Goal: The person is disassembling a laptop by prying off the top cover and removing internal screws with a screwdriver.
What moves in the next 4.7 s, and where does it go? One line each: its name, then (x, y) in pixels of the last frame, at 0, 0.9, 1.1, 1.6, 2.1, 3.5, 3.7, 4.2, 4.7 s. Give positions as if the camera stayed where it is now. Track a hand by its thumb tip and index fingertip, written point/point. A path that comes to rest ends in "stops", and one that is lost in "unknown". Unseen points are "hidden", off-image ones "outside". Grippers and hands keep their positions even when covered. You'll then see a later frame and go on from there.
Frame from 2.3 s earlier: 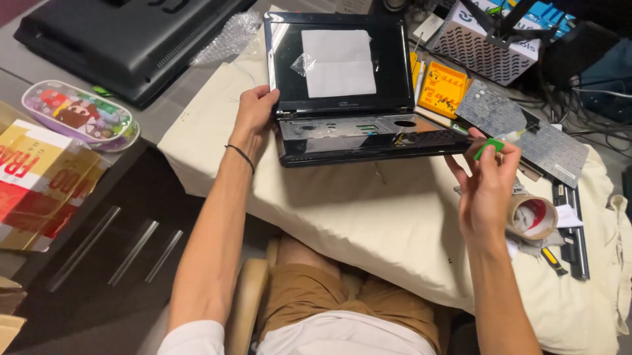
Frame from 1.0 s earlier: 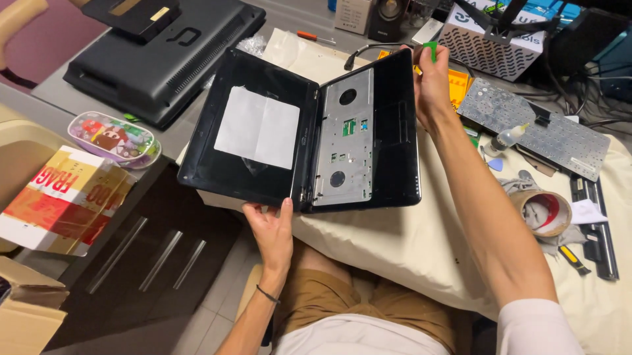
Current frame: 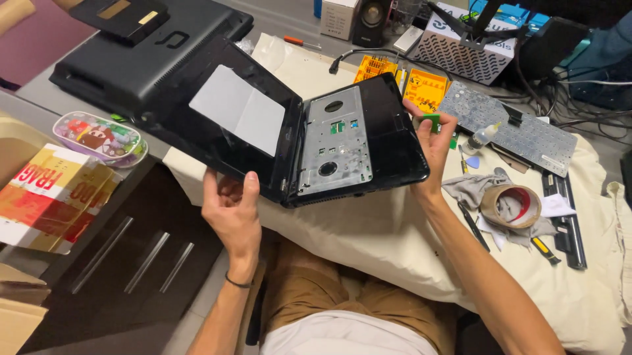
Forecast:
black laptop: (301, 143) (311, 102) (314, 117) (318, 75) (327, 69) (336, 65) (335, 62) (341, 55) (341, 47)
green pry tool with metal blade: (431, 122) (452, 115) (452, 109) (512, 56) (517, 29) (510, 20) (514, 1) (414, 170) (420, 175)
left hand: (250, 173)/(218, 157) (239, 12)/outside outside (310, 83)/(297, 45) (312, 88)/(285, 54) (311, 78)/(284, 47) (311, 71)/(284, 43) (315, 55)/(300, 33) (316, 41)/(299, 24)
right hand: (432, 120)/(428, 117) (440, 115)/(443, 120) (442, 109)/(443, 116) (503, 66)/(507, 64) (501, 65)/(528, 34) (491, 63)/(481, 40) (504, 50)/(493, 23) (401, 178)/(399, 175) (462, 245)/(471, 237)

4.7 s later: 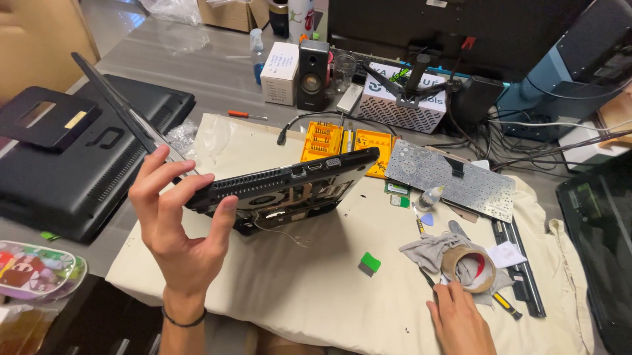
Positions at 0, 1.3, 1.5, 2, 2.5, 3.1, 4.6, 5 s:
black laptop: (257, 192) (256, 198) (256, 198) (255, 199) (257, 199) (255, 195) (252, 206) (253, 207)
black tweezers: (433, 289) (454, 169) (424, 146) (403, 133) (387, 131) (394, 143) (447, 173) (449, 179)
left hand: (228, 194)/(207, 181) (232, 199)/(210, 187) (233, 199)/(211, 187) (235, 200)/(213, 187) (235, 200)/(212, 187) (233, 197)/(210, 184) (238, 213)/(212, 197) (238, 212)/(212, 199)
right hand: (429, 305)/(435, 294) (440, 170)/(427, 156) (412, 153)/(402, 139) (390, 141)/(390, 133) (376, 145)/(383, 134) (378, 155)/(385, 135) (436, 175)/(427, 156) (429, 174)/(417, 157)

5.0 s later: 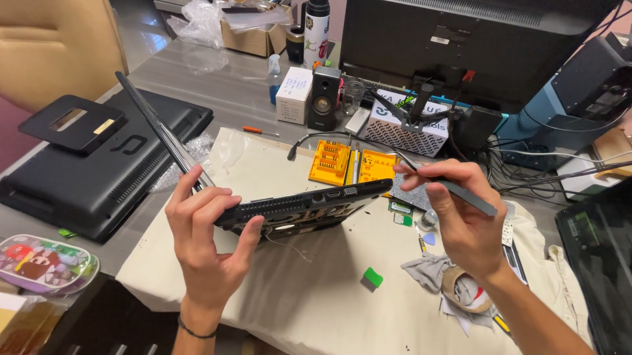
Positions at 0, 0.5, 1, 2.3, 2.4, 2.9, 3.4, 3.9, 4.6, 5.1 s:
black laptop: (272, 210) (272, 211) (273, 211) (275, 211) (274, 212) (273, 211) (273, 212) (273, 218) (269, 226) (267, 222)
black tweezers: (449, 187) (449, 202) (431, 224) (439, 140) (438, 167) (402, 194) (461, 154) (517, 180) (522, 243) (501, 269)
black plastic slot filler card: hidden hidden hidden hidden hidden hidden (392, 170) (491, 187) (499, 255) (475, 251)
left hand: (257, 214)/(235, 200) (258, 216)/(236, 201) (258, 217)/(236, 202) (260, 217)/(235, 201) (260, 216)/(236, 202) (258, 214)/(234, 199) (259, 215)/(236, 200) (260, 226)/(236, 211) (260, 235)/(237, 218) (261, 232)/(229, 212)
right hand: (432, 187)/(422, 172) (433, 193)/(416, 205) (416, 214)/(403, 219) (439, 130)/(418, 145) (410, 166)/(395, 162) (382, 194)/(386, 195) (417, 164)/(431, 160) (474, 184)/(486, 179) (508, 244)/(522, 233) (504, 275)/(522, 276)

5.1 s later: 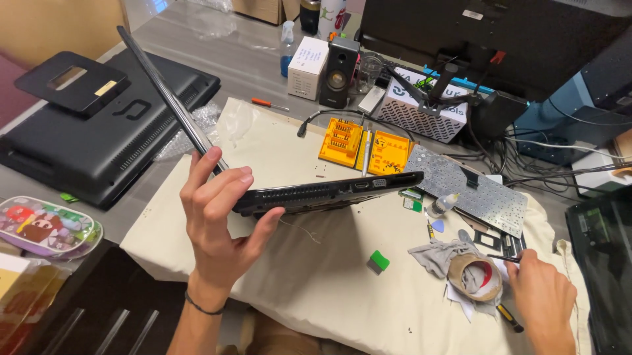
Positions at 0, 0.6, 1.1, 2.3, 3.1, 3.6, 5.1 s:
green pry tool with metal blade: (378, 261) (378, 261) (376, 260) (405, 173) (419, 172) (422, 174) (414, 163)
right hand: (509, 265)/(527, 267) (482, 258)/(495, 256) (368, 271)/(378, 256) (408, 180)/(410, 167) (416, 177)/(417, 164) (415, 182)/(420, 169) (416, 180)/(412, 166)

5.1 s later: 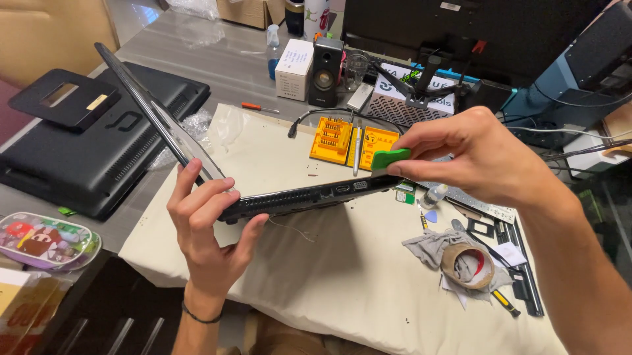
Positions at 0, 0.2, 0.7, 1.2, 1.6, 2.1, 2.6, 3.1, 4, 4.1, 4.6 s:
black laptop: (272, 202) (272, 202) (272, 201) (271, 201) (270, 203) (270, 205) (271, 206) (271, 203) (265, 233) (264, 234) (267, 229)
green pry tool with metal blade: (388, 159) (388, 158) (424, 164) (417, 169) (416, 161) (409, 156) (406, 156) (412, 169) (411, 243) (411, 244) (405, 235)
left hand: (262, 213)/(233, 197) (262, 214)/(233, 198) (263, 213)/(234, 197) (260, 213)/(232, 197) (267, 215)/(231, 200) (267, 217)/(231, 202) (268, 218)/(231, 203) (267, 213)/(234, 201) (282, 280)/(246, 269) (281, 278)/(246, 267) (279, 263)/(244, 252)
right hand: (396, 174)/(392, 161) (393, 174)/(390, 164) (424, 177)/(421, 161) (421, 176)/(414, 167) (414, 174)/(409, 167) (410, 169)/(401, 160) (405, 168)/(396, 163) (416, 175)/(403, 168) (420, 245)/(410, 239) (420, 246)/(410, 240) (421, 239)/(409, 230)

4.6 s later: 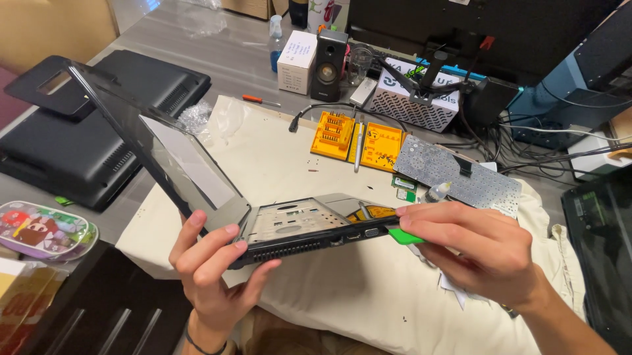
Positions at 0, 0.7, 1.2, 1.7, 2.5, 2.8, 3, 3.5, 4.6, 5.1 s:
green pry tool with metal blade: (404, 236) (402, 205) (395, 185) (394, 202) (389, 183) (386, 180) (391, 186) (378, 201) (360, 193) (356, 181)
left hand: (274, 260)/(238, 248) (270, 242)/(233, 229) (269, 238)/(233, 225) (269, 234)/(233, 220) (268, 234)/(231, 220) (268, 233)/(232, 219) (268, 230)/(231, 216) stops
right hand: (420, 240)/(408, 230) (408, 211)/(397, 200) (396, 197)/(390, 189) (405, 209)/(392, 199) (389, 197)/(386, 185) (387, 192)/(386, 187) (393, 197)/(387, 187) (385, 209)/(373, 200) (364, 203)/(353, 193) (357, 193)/(357, 190)

